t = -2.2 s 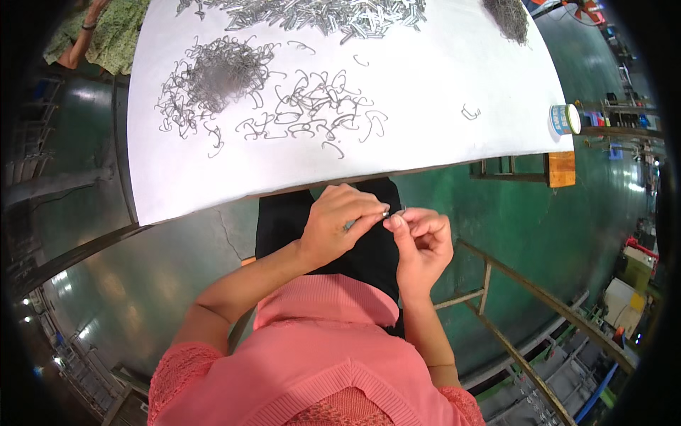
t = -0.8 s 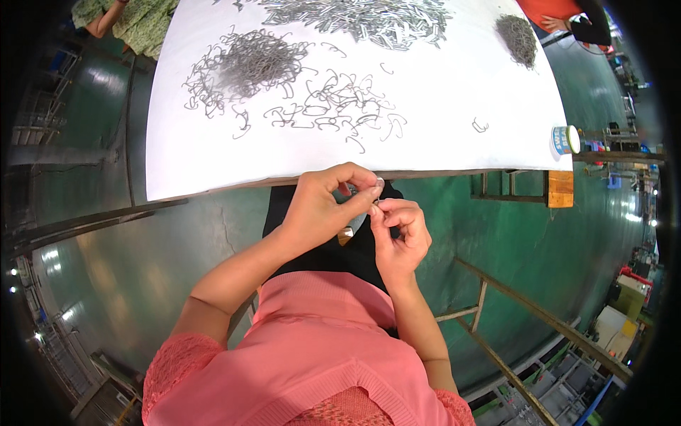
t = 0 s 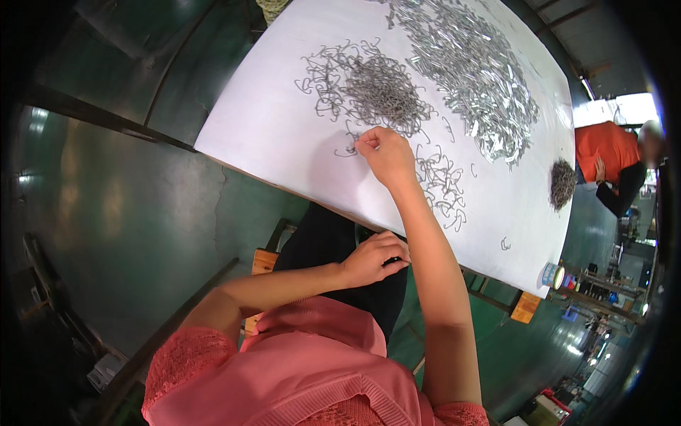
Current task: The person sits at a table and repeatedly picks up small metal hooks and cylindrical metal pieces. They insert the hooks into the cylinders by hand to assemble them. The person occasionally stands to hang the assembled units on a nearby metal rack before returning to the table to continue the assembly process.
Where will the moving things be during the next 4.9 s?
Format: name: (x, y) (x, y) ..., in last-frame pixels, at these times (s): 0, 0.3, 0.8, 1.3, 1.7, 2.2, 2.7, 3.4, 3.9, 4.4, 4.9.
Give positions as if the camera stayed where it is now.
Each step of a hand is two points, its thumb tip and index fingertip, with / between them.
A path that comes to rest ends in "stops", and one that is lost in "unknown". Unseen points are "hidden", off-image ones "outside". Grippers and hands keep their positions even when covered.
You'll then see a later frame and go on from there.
linked metal chain: hidden hidden (407, 262) (418, 273) (436, 277) (438, 276) (431, 284) hidden hidden hidden hidden
curved wire hook: hidden hidden (422, 217) (447, 272) (443, 288) (441, 288) (435, 286) hidden hidden hidden hidden
left hand: (403, 265)/(404, 260) (399, 267)/(410, 252) (408, 266)/(411, 260) (420, 277)/(428, 271) (468, 164)/(470, 159) (473, 138)/(475, 137) (443, 275)/(443, 270) (411, 270)/(413, 265) (408, 275)/(411, 267) (411, 276)/(412, 270) (410, 281)/(410, 275)
right hand: (359, 145)/(364, 144) (352, 145)/(358, 142) (428, 210)/(437, 205) (446, 279)/(454, 282) (439, 295)/(448, 303) (437, 295)/(445, 303) (430, 291)/(438, 299) (441, 200)/(444, 196) (333, 121)/(334, 116) (358, 129)/(333, 120) (333, 103)/(330, 98)

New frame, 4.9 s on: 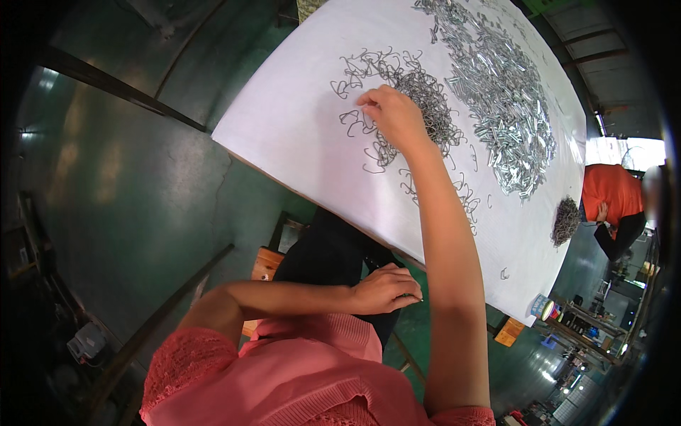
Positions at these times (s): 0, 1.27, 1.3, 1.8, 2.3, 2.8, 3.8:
left hand: (415, 303)/(416, 297) (413, 310)/(416, 306) (413, 310)/(416, 305) (413, 311)/(416, 306) (413, 312)/(417, 307) (414, 311)/(416, 306) (419, 311)/(426, 308)
right hand: (367, 113)/(364, 107) (386, 144)/(375, 137) (389, 140)/(379, 134) (399, 160)/(398, 160) (422, 143)/(414, 134) (395, 140)/(403, 138) (442, 325)/(451, 326)

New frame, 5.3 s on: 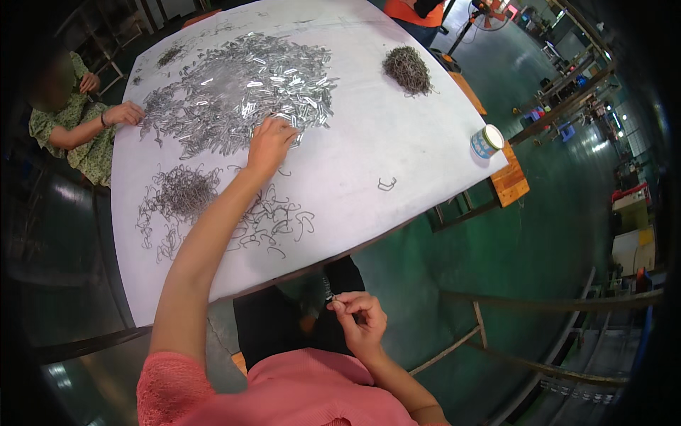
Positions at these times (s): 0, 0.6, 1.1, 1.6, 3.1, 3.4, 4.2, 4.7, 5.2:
linked metal chain: (328, 291) (318, 305) hidden hidden hidden hidden (299, 314) (310, 306) (313, 293)
curved wire hook: hidden hidden hidden hidden hidden hidden (295, 277) (325, 294) (333, 298)
left hand: (294, 139)/(295, 134) (316, 296)/(314, 289) (310, 305)/(310, 298) (314, 310)/(312, 304) (315, 313)/(312, 308) (314, 314)/(310, 309) (307, 312)/(306, 306) (314, 307)/(313, 298) (272, 175)/(270, 167)
right hand: (336, 305)/(347, 309) (324, 309)/(333, 314) (320, 308)/(327, 309) (247, 230)/(235, 228) (216, 204)/(211, 203) (213, 203)/(210, 201) (294, 275)/(296, 275) (327, 297)/(325, 299) (334, 305)/(334, 303)

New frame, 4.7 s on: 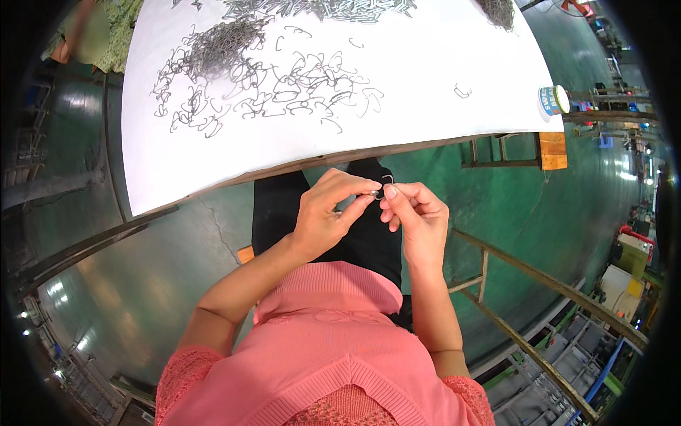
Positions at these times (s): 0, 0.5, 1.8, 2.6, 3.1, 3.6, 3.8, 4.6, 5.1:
linked metal chain: (364, 196) (372, 180) (355, 188) hidden hidden hidden hidden (341, 195) (347, 194)
left hand: (367, 199)/(372, 186) (339, 43)/(338, 34) (355, 173)/(350, 172) (344, 193)/(338, 186) (345, 194)/(339, 188) (351, 199)/(346, 192) (351, 201)/(345, 193) (349, 199)/(343, 193) (356, 197)/(355, 188)
right hand: (391, 187)/(386, 191) (395, 200)/(395, 198) (357, 196)/(361, 192) (276, 71)/(276, 70) (259, 67)/(254, 65) (259, 53)/(258, 55) (260, 51)/(261, 52) (325, 95)/(332, 76) (376, 185)/(393, 179)

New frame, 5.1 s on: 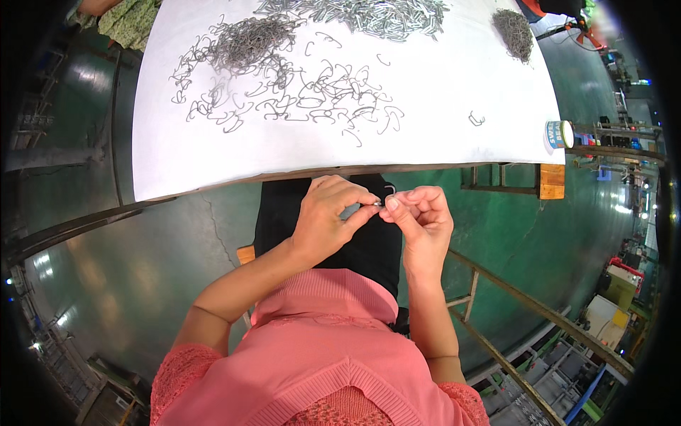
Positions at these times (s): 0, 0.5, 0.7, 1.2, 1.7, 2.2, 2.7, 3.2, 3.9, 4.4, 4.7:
linked metal chain: (362, 207) (381, 193) (383, 192) (385, 199) (376, 208) hidden hidden hidden hidden (360, 206) (385, 200)
curved wire hook: hidden hidden hidden hidden hidden hidden hidden hidden hidden (388, 196) (406, 203)
left hand: (370, 211)/(370, 202) (373, 43)/(367, 40) (388, 30)/(380, 26) (386, 51)/(382, 49) (369, 195)/(372, 186) (367, 208)/(371, 199) (363, 214)/(363, 205) (359, 210)/(360, 200) (359, 207)/(359, 197) (367, 207)/(369, 197) (373, 192)/(379, 182)
right hand: (392, 202)/(409, 198) (396, 217)/(413, 220) (390, 218)/(405, 221) (385, 211)/(395, 211) (378, 219)/(389, 220) (369, 215)/(381, 220) (305, 93)/(310, 80) (294, 77)/(297, 71) (329, 108)/(336, 95) (390, 203)/(406, 192) (403, 210)/(421, 213)

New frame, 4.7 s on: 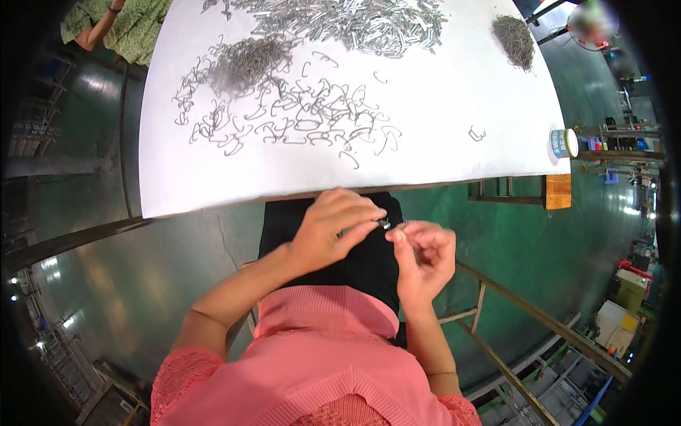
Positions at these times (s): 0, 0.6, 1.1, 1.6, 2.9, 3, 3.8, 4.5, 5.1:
linked metal chain: (379, 223) (385, 212) (381, 218) (346, 216) hidden hidden (352, 229) (365, 217) (356, 214)
curved wire hook: hidden hidden hidden hidden (307, 75) (309, 78) (384, 217) (377, 226) (363, 215)
small silver metal sleeve: hidden hidden (389, 189) (369, 211) hidden hidden hidden hidden hidden
left hand: (368, 214)/(374, 205) (375, 46)/(371, 42) (386, 199)/(382, 191) (364, 220)/(363, 212) (346, 231)/(342, 222) (345, 230)/(342, 222) (361, 235)/(362, 225) (348, 46)/(334, 43) (361, 184)/(361, 184)
right hand: (397, 233)/(415, 236) (393, 236)/(408, 242) (387, 228)/(399, 236) (363, 229)/(374, 235) (314, 88)/(312, 83) (317, 89)/(317, 83) (384, 232)/(401, 228) (376, 241)/(392, 242) (364, 225)/(379, 225)

